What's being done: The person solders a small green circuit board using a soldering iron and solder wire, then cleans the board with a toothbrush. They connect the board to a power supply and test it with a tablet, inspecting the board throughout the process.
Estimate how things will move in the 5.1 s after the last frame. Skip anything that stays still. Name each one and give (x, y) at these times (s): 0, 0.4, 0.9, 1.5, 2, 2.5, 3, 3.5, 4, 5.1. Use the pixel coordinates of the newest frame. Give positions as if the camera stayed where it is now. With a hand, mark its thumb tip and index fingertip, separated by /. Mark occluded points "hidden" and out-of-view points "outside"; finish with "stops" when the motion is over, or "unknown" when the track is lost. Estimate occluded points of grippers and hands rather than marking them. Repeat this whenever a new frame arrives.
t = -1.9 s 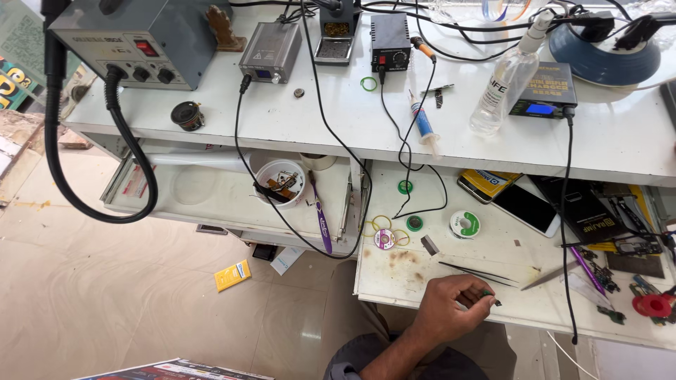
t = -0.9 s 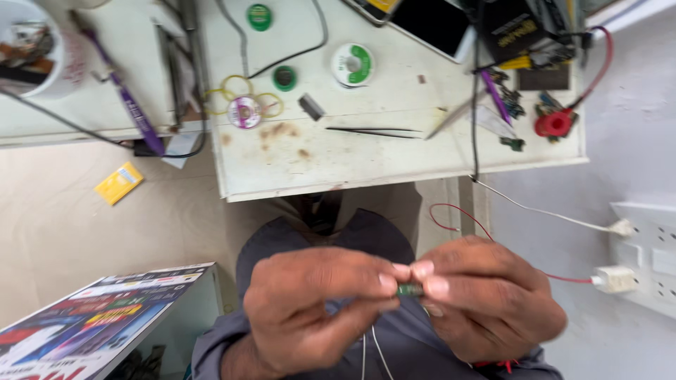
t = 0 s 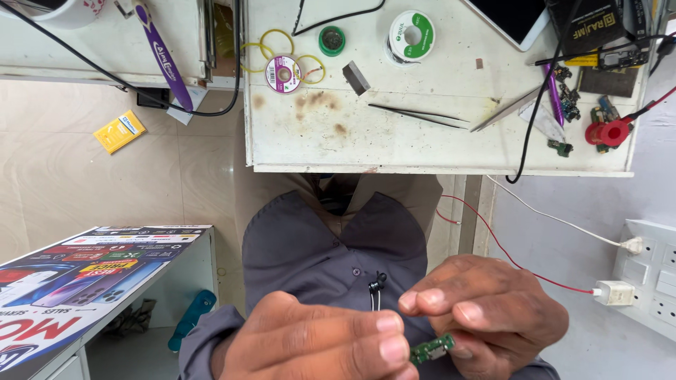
small green circuit board: (431, 349) (430, 345) (405, 303) (362, 114) (358, 111) (399, 176) (434, 233) (433, 225) (434, 218) (413, 211)
left hand: (406, 347)/(395, 345) (393, 339)/(386, 339) (394, 305)/(386, 277) (359, 124)/(353, 100) (353, 125)/(348, 101) (392, 202)/(371, 161) (428, 272)/(404, 226) (421, 250)/(401, 221) (417, 235)/(408, 222) (402, 236)/(386, 214)
right hand: (458, 342)/(471, 308) (447, 343)/(455, 306) (440, 299)/(433, 276) (379, 117)/(381, 98) (377, 115)/(379, 98) (431, 168)/(427, 147) (477, 220)/(476, 199) (448, 234)/(458, 219) (452, 225)/(453, 211) (439, 222)/(423, 195)

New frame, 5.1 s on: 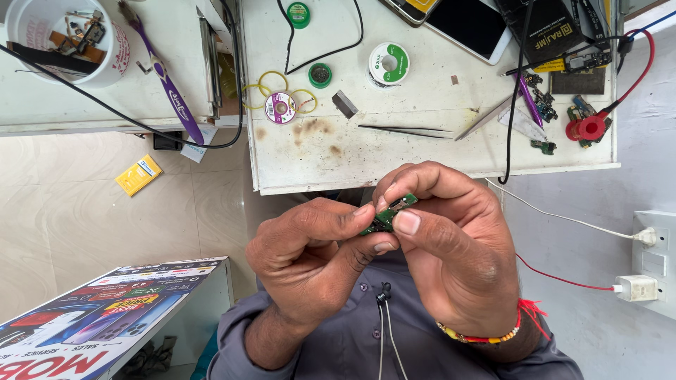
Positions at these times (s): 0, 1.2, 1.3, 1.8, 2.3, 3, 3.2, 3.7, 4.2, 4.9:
small green circuit board: (388, 214) (294, 182) (303, 170) (308, 177) (320, 170) (378, 184) (391, 200) (425, 240) (427, 242) (427, 248)
small gray metal blade: (344, 103) (344, 103) (344, 103) (335, 99) (343, 100) (438, 162) (514, 209) (458, 239) (446, 237) (442, 243)
left hand: (382, 238)/(364, 219) (304, 190)/(287, 169) (306, 182)/(293, 159) (313, 191)/(301, 162) (322, 187)/(312, 158) (379, 210)/(368, 173) (398, 226)/(382, 182) (429, 262)/(413, 231) (433, 267)/(414, 235) (433, 268)/(417, 239)
right hand: (409, 221)/(394, 200) (448, 154)/(449, 143) (441, 148)/(440, 137) (350, 108)/(357, 104) (351, 106)/(360, 97) (419, 178)/(428, 156) (456, 203)/(480, 190) (449, 247)/(481, 242) (441, 263)/(476, 256) (442, 273)/(483, 256)

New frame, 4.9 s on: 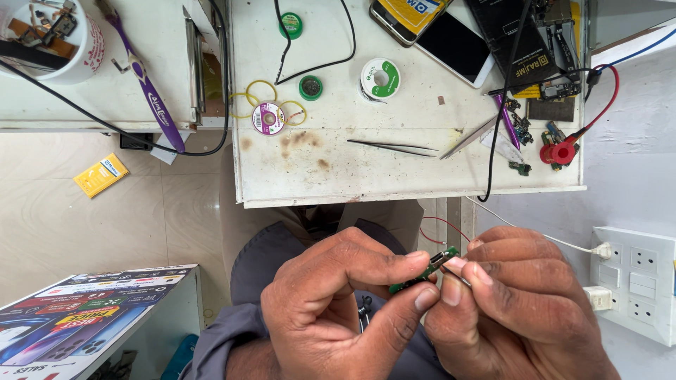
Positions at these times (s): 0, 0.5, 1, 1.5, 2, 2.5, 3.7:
small green circuit board: (425, 270) (425, 269) (419, 259) (419, 256) (417, 255) (413, 249) (414, 260)
small gray metal blade: (455, 275) (453, 274) (446, 264) (444, 261) (443, 260) (435, 249) (443, 260)
left hand: (430, 290)/(415, 261) (430, 287)/(416, 256) (425, 275)/(413, 248) (424, 272)/(413, 239) (420, 270)/(408, 239) (417, 270)/(405, 233) (417, 280)/(408, 247)
right hand: (437, 294)/(479, 279) (436, 292)/(475, 279) (434, 272)/(467, 268) (433, 269)/(469, 264) (434, 268)/(468, 262) (434, 253)/(461, 256) (458, 253)/(472, 257)

